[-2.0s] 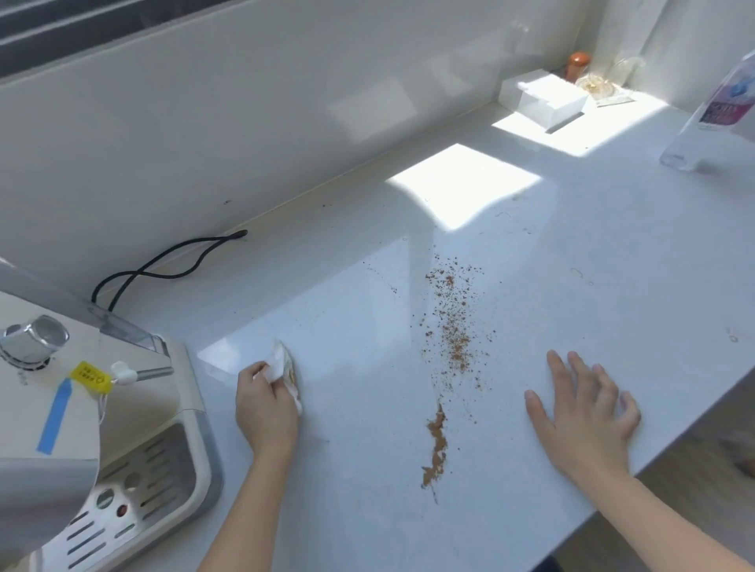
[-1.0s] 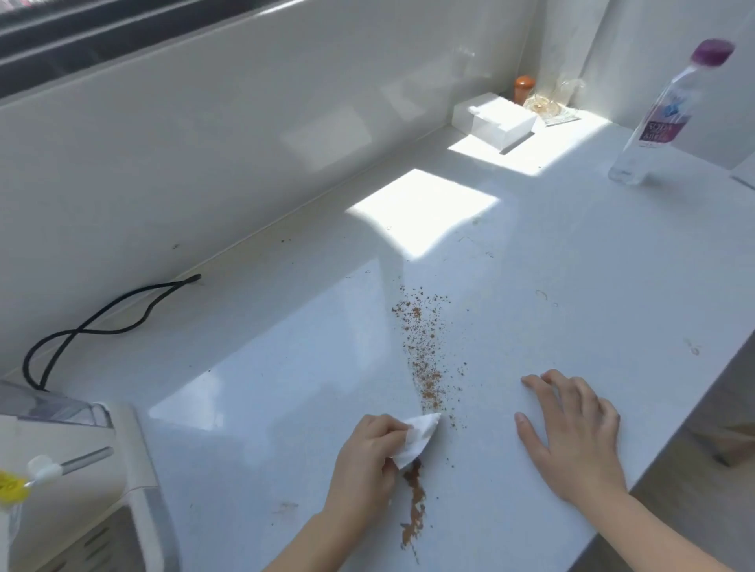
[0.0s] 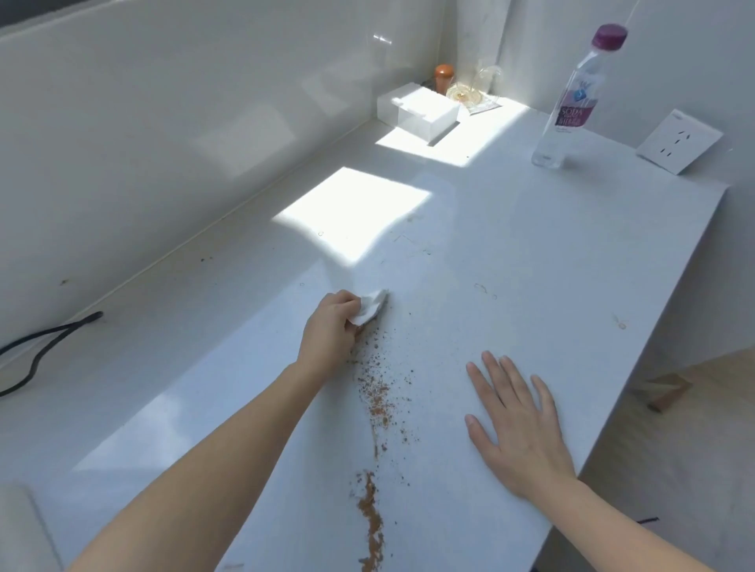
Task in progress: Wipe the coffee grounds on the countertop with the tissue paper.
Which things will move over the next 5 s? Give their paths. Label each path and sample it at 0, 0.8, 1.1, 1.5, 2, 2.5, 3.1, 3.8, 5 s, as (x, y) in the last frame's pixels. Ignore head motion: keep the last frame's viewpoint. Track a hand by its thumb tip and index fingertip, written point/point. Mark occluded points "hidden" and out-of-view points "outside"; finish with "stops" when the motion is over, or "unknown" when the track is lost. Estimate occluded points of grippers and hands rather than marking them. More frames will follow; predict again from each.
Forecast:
white tissue paper: (369, 308) (356, 285) (412, 287) (415, 395) (401, 532) (296, 318) (371, 467) (327, 321) (326, 437)
brown coffee grounds: (374, 442) (373, 499) (373, 499) (372, 506) (373, 530) (374, 556) stops
left hand: (341, 321)/(358, 320) (339, 298)/(340, 312) (379, 302)/(391, 303) (372, 404)/(395, 405) (376, 540)/(391, 542) (280, 331)/(294, 333) (348, 468)/(368, 471) (308, 337)/(317, 332) (292, 465)/(326, 436)

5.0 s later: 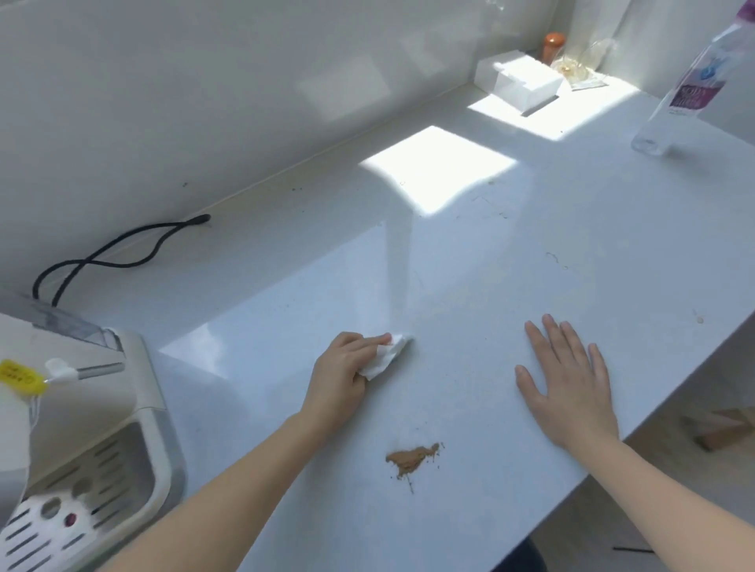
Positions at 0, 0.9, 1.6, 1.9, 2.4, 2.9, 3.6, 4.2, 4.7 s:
white tissue paper: (385, 355) (293, 418) (362, 467) (267, 421) (415, 454) (296, 481) (340, 444) (438, 439) (458, 482)
brown coffee grounds: (410, 459) (410, 459) (410, 459) (410, 459) (431, 477) (439, 494) (439, 494) (447, 496) (471, 537)
left hand: (352, 369)/(384, 354) (269, 453)/(284, 434) (336, 490)/(357, 480) (252, 449)/(260, 433) (400, 478)/(413, 477) (286, 512)/(290, 489) (332, 466)/(341, 450) (408, 453)/(429, 454) (446, 495)/(466, 495)
right hand: (524, 366)/(535, 324) (522, 365)/(533, 325) (455, 403)/(452, 351) (456, 401)/(452, 351) (462, 392)/(452, 351) (464, 392)/(453, 352) (471, 386)/(465, 349) (491, 378)/(496, 337) (500, 423)/(494, 373)

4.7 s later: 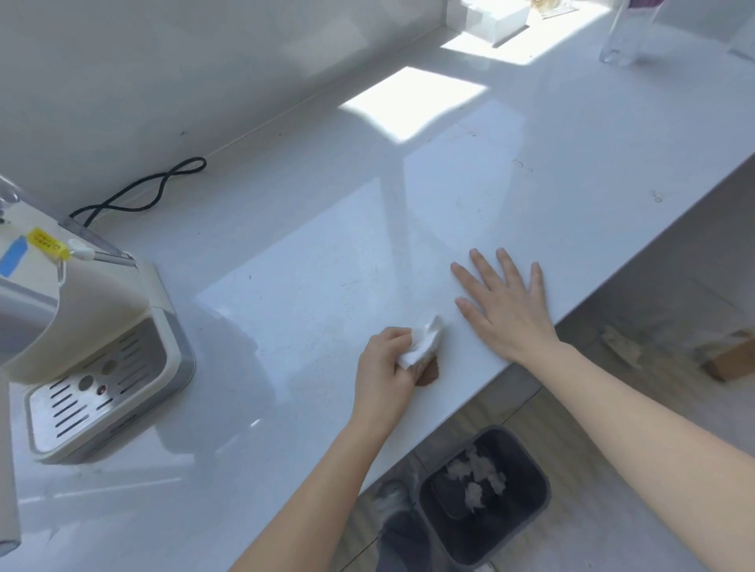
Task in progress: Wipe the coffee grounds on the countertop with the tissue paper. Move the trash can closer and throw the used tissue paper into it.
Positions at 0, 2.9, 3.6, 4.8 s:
white tissue paper: (423, 343) (395, 334) (417, 350) (477, 372)
gray plastic trash can: (484, 495) (485, 483) (525, 497) (532, 499)
left hand: (413, 356)/(430, 352) (386, 329)/(391, 340) (409, 347)/(420, 368) (456, 384)/(474, 389)
right hand: (463, 297)/(459, 262) (511, 509)/(512, 512) (566, 526)/(596, 511) (576, 521)/(608, 504)

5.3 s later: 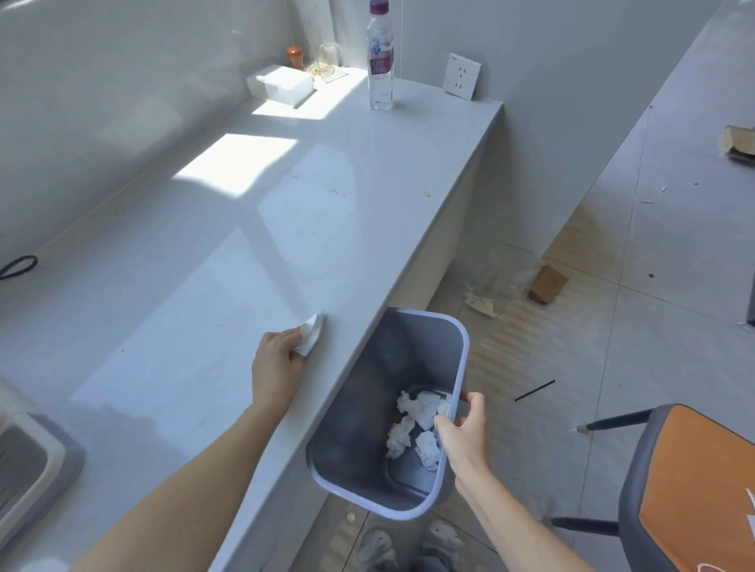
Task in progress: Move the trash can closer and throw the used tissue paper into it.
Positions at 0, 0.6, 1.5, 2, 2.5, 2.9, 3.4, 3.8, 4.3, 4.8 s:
white tissue paper: (309, 334) (368, 403) (367, 390) (208, 373) (365, 337) (242, 344) (243, 315) (379, 338) (274, 303) (409, 361)
gray plastic trash can: (392, 413) (407, 410) (408, 410) (400, 413) (401, 411) (402, 408) (394, 404) (398, 397) (400, 390) (412, 391)
left hand: (288, 351)/(307, 335) (338, 423)/(368, 397) (326, 415)/(355, 408) (183, 414)/(192, 407) (326, 349)/(344, 347) (212, 355)/(218, 339) (224, 342)/(234, 334) (331, 349)/(355, 338) (255, 314)/(263, 301) (387, 360)/(394, 361)
right hand: (436, 420)/(451, 399) (438, 419)/(452, 397) (436, 417)/(453, 398) (438, 417)/(454, 398) (440, 417)/(455, 396) (441, 417)/(458, 396) (442, 416)/(453, 400) (443, 408)/(455, 392) (443, 401)/(454, 385) (445, 403)/(457, 384)

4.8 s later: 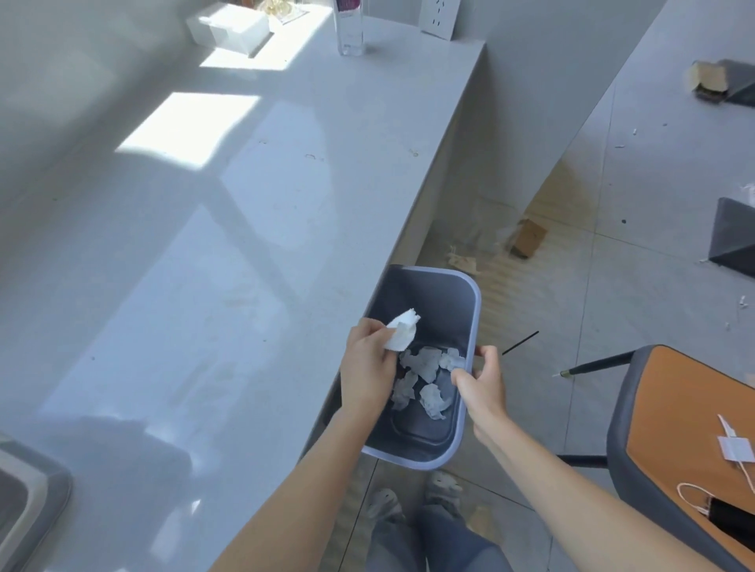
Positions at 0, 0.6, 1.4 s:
white tissue paper: (402, 330) (428, 422) (428, 422)
gray plastic trash can: (419, 367) (421, 381) (418, 415)
left hand: (392, 339)/(399, 339) (431, 362)/(421, 322) (428, 396)/(422, 370)
right hand: (454, 376)/(464, 356) (456, 407)/(468, 387) (438, 436)/(449, 426)

